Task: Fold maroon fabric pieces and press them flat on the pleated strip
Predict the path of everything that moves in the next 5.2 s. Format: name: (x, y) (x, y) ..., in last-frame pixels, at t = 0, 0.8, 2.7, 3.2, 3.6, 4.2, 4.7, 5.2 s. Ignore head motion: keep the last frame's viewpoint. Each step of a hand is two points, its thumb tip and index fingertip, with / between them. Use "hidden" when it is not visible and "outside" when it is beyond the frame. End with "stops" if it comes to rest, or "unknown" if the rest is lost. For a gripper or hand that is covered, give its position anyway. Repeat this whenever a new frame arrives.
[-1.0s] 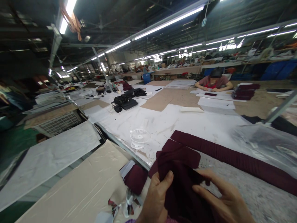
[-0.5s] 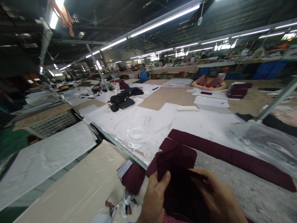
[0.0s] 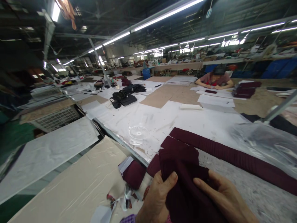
stack of maroon fabric pieces: (185, 189) (184, 185) (175, 177) (182, 187) (181, 185) (182, 185) (179, 182) (180, 181)
left hand: (176, 171)/(176, 159) (161, 159)/(177, 156) (163, 161)/(164, 151) (174, 173)/(175, 161) (175, 173)/(176, 160) (180, 178)/(179, 163) (177, 176)/(178, 163) (181, 177)/(181, 166)

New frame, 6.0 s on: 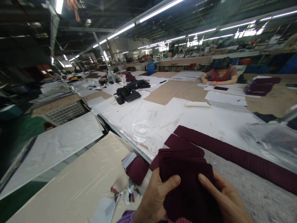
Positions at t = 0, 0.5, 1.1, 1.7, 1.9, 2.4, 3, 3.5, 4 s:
stack of maroon fabric pieces: (187, 185) (183, 185) (179, 187) (179, 182) (181, 185) (182, 184) (183, 185) (183, 191) (185, 193)
left hand: (180, 178)/(179, 164) (177, 175)/(180, 166) (178, 181)/(183, 177) (172, 170)/(176, 164) (175, 172)/(177, 161) (158, 157)/(175, 154) (175, 175)/(175, 159) (175, 180)/(177, 167) (177, 181)/(179, 168)
right hand: (198, 173)/(192, 163) (199, 175)/(197, 162) (197, 177)/(191, 179) (200, 184)/(186, 167) (192, 178)/(185, 170) (194, 176)/(187, 166) (194, 177)/(189, 168) (202, 172)/(197, 167) (202, 173)/(203, 174)

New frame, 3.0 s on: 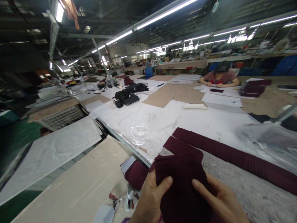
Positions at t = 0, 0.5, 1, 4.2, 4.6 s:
stack of maroon fabric pieces: (181, 187) (181, 193) (183, 195) (182, 183) (185, 187)
left hand: (173, 177)/(173, 161) (173, 182)/(175, 170) (175, 183)/(177, 170) (151, 157)/(162, 152) (156, 162)/(163, 154)
right hand: (192, 179)/(187, 170) (199, 174)/(194, 169) (200, 175)/(200, 175) unknown

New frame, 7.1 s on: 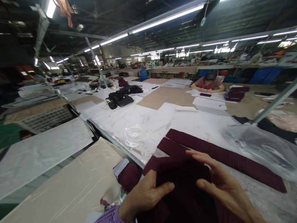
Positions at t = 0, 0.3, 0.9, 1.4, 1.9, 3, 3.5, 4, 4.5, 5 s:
stack of maroon fabric pieces: (181, 187) (179, 183) (181, 183) (216, 180) (188, 159) (187, 157) stops
left hand: (171, 183)/(176, 171) (175, 181)/(176, 167) (172, 175)/(177, 182) (156, 159)/(153, 160) (155, 159)/(153, 161) stops
right hand: (196, 176)/(193, 156) (190, 168)/(190, 166) (193, 170)/(188, 158) (213, 172)/(214, 173) (186, 150)/(187, 153) (186, 149)/(187, 148) (185, 149)/(186, 148) (187, 148)/(191, 146) (188, 149)/(187, 146) (181, 148)/(181, 147)

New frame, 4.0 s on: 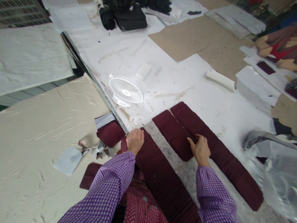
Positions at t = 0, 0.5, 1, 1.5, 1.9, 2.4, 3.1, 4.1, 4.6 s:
right hand: (190, 137)/(196, 136) (191, 140)/(192, 136) (183, 133)/(183, 132) (183, 133)/(182, 131) (183, 133)/(182, 134) (184, 137)/(186, 130) (194, 144)/(195, 143) (185, 137)/(183, 134) (188, 141)/(189, 134)

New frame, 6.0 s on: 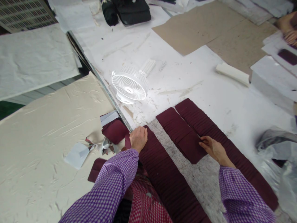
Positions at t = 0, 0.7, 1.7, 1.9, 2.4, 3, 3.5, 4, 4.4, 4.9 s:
stack of maroon fabric pieces: (193, 147) (192, 147) (191, 143) stops
right hand: (200, 142)/(201, 140) (199, 141)/(201, 139) (186, 143)/(185, 142) (180, 145)/(181, 142) (180, 145)/(180, 143) (182, 145)/(181, 145) (182, 148)/(181, 144) (184, 150)/(183, 142) (186, 151)/(184, 142) (189, 154)/(184, 146)

